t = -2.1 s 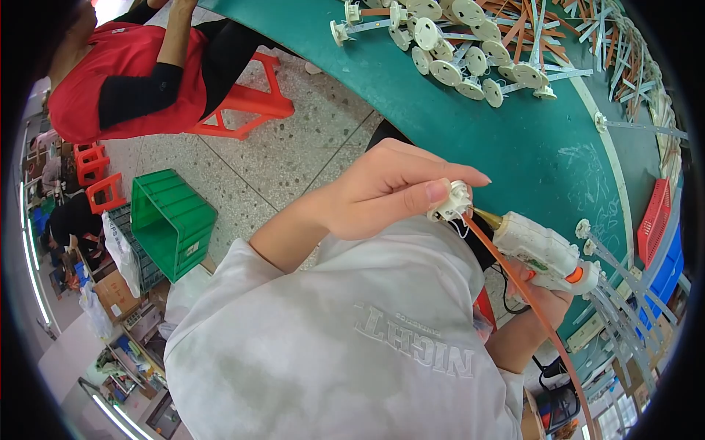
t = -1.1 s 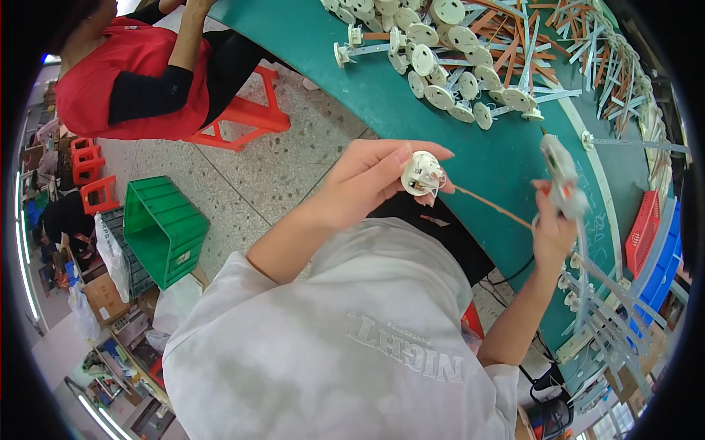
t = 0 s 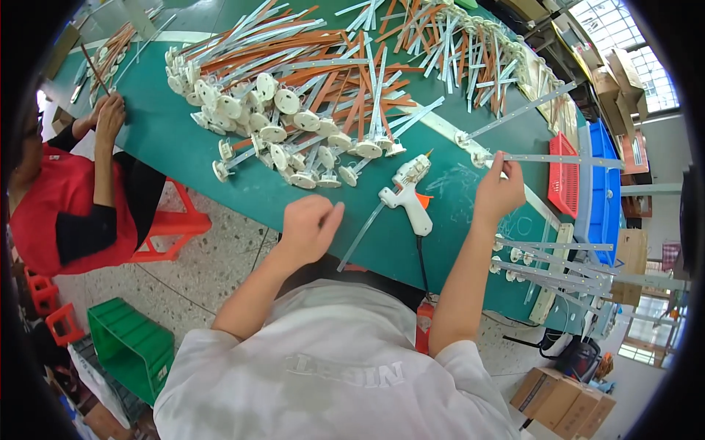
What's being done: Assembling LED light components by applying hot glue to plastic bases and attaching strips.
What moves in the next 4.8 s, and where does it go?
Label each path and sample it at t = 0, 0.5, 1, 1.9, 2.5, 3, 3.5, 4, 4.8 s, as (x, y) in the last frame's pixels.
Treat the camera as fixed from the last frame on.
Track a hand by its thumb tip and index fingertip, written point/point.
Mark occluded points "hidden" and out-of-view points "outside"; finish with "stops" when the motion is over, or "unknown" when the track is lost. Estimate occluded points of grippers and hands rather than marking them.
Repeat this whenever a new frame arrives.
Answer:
white hot glue gun: (409, 192) (409, 192) (409, 192) (409, 192) (409, 189) (449, 246) (413, 270) stops
LED strip with round white base: (545, 159) (530, 134) (522, 129) stops
LED strip with round white base: hidden hidden hidden (460, 170) (415, 159) (389, 142) (408, 197) (416, 207) (412, 207)
left hand: (347, 211)/(334, 223) (351, 216)/(334, 229) (352, 213)/(336, 226) (392, 255)/(383, 208) (347, 235)/(334, 194) (325, 224)/(311, 183) (336, 250)/(325, 197) (338, 252)/(332, 207) (338, 257)/(332, 207)
right hand: (503, 153)/(503, 157) (497, 140)/(498, 146) (402, 109)/(415, 118) (430, 187)/(433, 192) (422, 218)/(431, 181) (423, 271)/(417, 260) (392, 287)/(386, 263) (394, 291)/(390, 273) (395, 298)/(393, 272)

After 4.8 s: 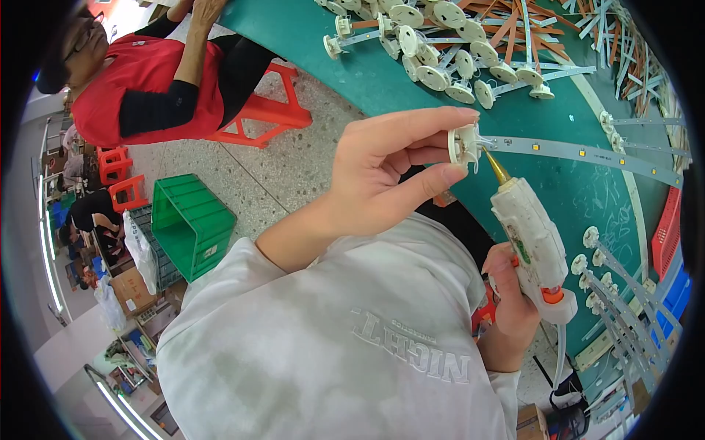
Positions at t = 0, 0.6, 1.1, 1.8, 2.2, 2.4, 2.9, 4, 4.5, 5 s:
white hot glue gun: (532, 242) (524, 248) (523, 255) (518, 258) (515, 254) (521, 183) (531, 143) stops
LED strip with round white base: (567, 151) (573, 151) (579, 164) (587, 170) (580, 142) (349, 47) (627, 193) (668, 186) (675, 180) (675, 180)
left hand: (453, 176)/(468, 108) (459, 180)/(466, 113) (438, 154)/(468, 121) (422, 143)/(467, 131) (421, 140)/(453, 108) (322, 79)/(341, 44) (452, 171)/(462, 119) (462, 139)/(461, 130) (469, 126)/(459, 125) (471, 125)/(452, 131)
right hand: (492, 261)/(503, 227) (487, 269)/(496, 239) (485, 271)/(494, 246) (483, 273)/(492, 249) (483, 268)/(496, 248) (513, 206)/(532, 193) (515, 189)/(538, 167) (645, 176)/(643, 185) (613, 145)/(613, 159) (587, 147)/(588, 167)

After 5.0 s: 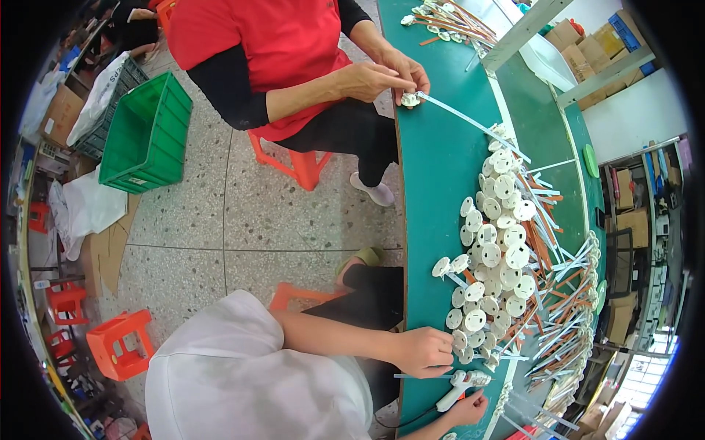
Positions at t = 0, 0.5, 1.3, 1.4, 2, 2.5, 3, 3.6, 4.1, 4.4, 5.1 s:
white hot glue gun: (463, 385) (463, 385) (463, 385) (463, 385) (463, 385) (463, 385) (472, 381) (479, 404) (467, 374) (476, 422) outside
LED strip with round white base: hidden hidden hidden hidden hidden (537, 257) (518, 322) (491, 401) (493, 406) (494, 382) (492, 391)
left hand: (452, 366)/(440, 361) (449, 366)/(439, 362) (450, 356)/(440, 356) (449, 353)/(440, 353) (490, 298)/(500, 295) (513, 242)/(514, 217) (436, 328)/(451, 314) (418, 390)/(439, 392) (422, 393)/(435, 402) (419, 377)/(433, 383) (426, 379)/(442, 384)
right hand: (486, 390)/(477, 398) (489, 393)/(479, 398) (484, 387)/(478, 390) (485, 383)/(478, 386) (482, 385)/(474, 389) (480, 383)/(473, 387) (465, 387)/(491, 386) (438, 402)/(449, 399) (460, 381)/(491, 377) (459, 431)/(483, 407) outside/(419, 436)

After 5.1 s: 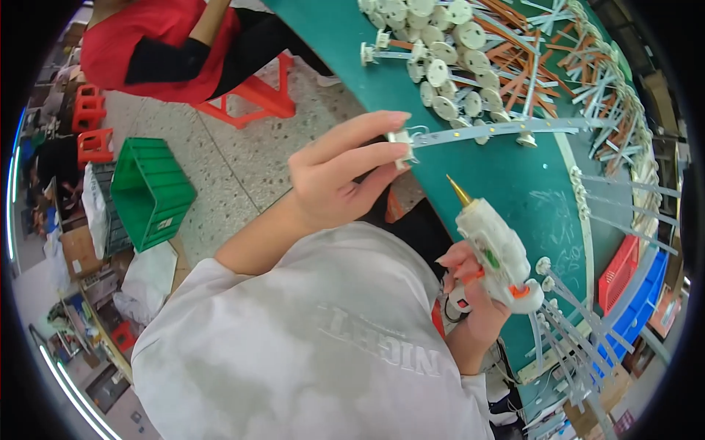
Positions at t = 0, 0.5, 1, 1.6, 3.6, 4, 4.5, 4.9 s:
white hot glue gun: (496, 251) (483, 237) (483, 239) (476, 239) (471, 251) (469, 254) (465, 259) (467, 261)
LED strip with round white base: (501, 129) (504, 151) (501, 141) (508, 140) (516, 163) (519, 169) (523, 165) (524, 171)
left hand: (400, 158)/(403, 141) (397, 171)/(404, 156) (401, 170)/(406, 156) (396, 171)/(408, 164) (400, 189)/(401, 163) (396, 194)/(397, 163) (398, 203)/(396, 137) (384, 180)/(403, 143)
right hand: (475, 276)/(466, 258) (468, 273)/(470, 240) (469, 271)/(471, 223) (455, 268)/(456, 235) (441, 275)/(447, 254) (438, 278)/(447, 255) (437, 280)/(447, 260) (436, 283)/(448, 262)

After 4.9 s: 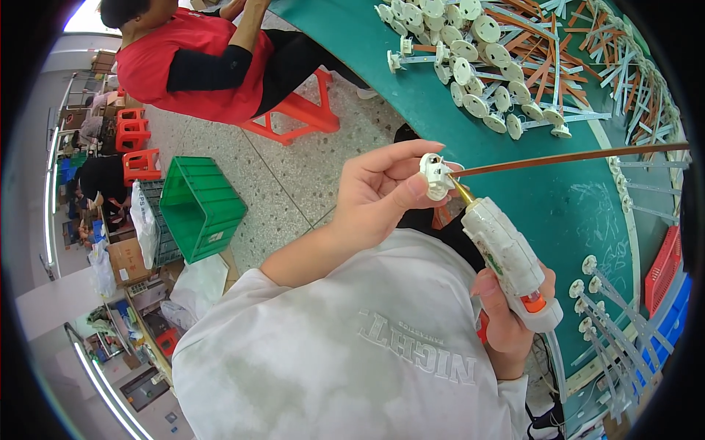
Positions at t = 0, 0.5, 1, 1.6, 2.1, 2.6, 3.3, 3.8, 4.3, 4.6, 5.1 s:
white hot glue gun: (507, 257) (505, 260) (505, 259) (508, 261) (504, 259) (524, 201) (539, 172) stops
LED strip with round white base: (556, 158) (554, 158) (556, 147) (557, 158) (556, 138) (351, 24) (647, 201) (659, 162) (659, 146) (655, 139) (655, 139)
left hand: (421, 178)/(438, 143) (416, 171)/(441, 144) (410, 166)/(441, 145) (417, 174)/(441, 144) (421, 179)/(435, 141) (323, 105)/(322, 77) (490, 200)/(492, 168) (470, 136)/(461, 142) (471, 139)/(460, 148) (467, 127)/(456, 139) (587, 303)/(641, 250)
right hand: (478, 282)/(488, 260) (475, 286)/(486, 263) (477, 286)/(486, 262) (480, 286)/(489, 263) (478, 283)/(488, 259) (514, 224)/(525, 224) (523, 188)/(535, 174) (621, 149)/(618, 157) (618, 148)/(619, 153) (566, 191)/(569, 197) (588, 382)/(607, 397)

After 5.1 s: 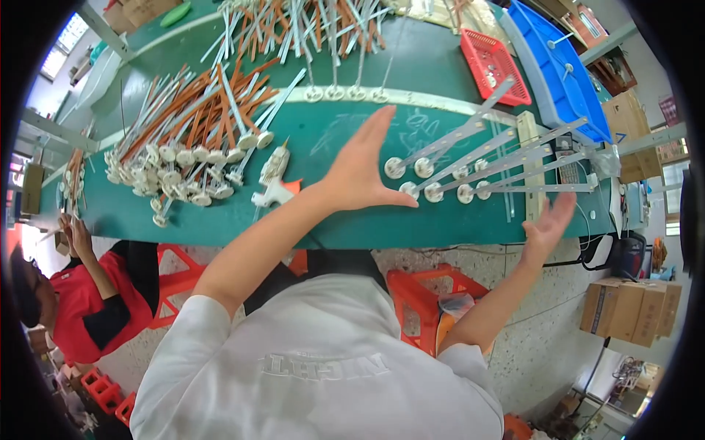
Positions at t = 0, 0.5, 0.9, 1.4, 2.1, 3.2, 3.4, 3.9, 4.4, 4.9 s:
bunch of LED strips with white bases: (485, 165) (473, 159) (468, 171) (487, 153) outside (315, 28) stops
LED strip with round white base: hidden hidden hidden hidden hidden (228, 151) (228, 151) (236, 141) (245, 163) (242, 152)
left hand: (411, 198)/(394, 111) (468, 189)/(478, 154) (445, 192)/(452, 159) (239, 221)/(230, 214) (246, 230)/(235, 219) (247, 215)/(238, 210) (240, 222)/(234, 218) (232, 253)/(222, 248) (202, 244)/(187, 234) (182, 255)/(194, 240)
right hand: (530, 217)/(572, 194) (442, 172)/(460, 140) (446, 151)/(449, 147) (497, 119)/(496, 121) outside (505, 95)/(510, 93) (370, 181)/(376, 175) (223, 161)/(232, 136) (225, 158)/(230, 154) (284, 194)/(285, 161)

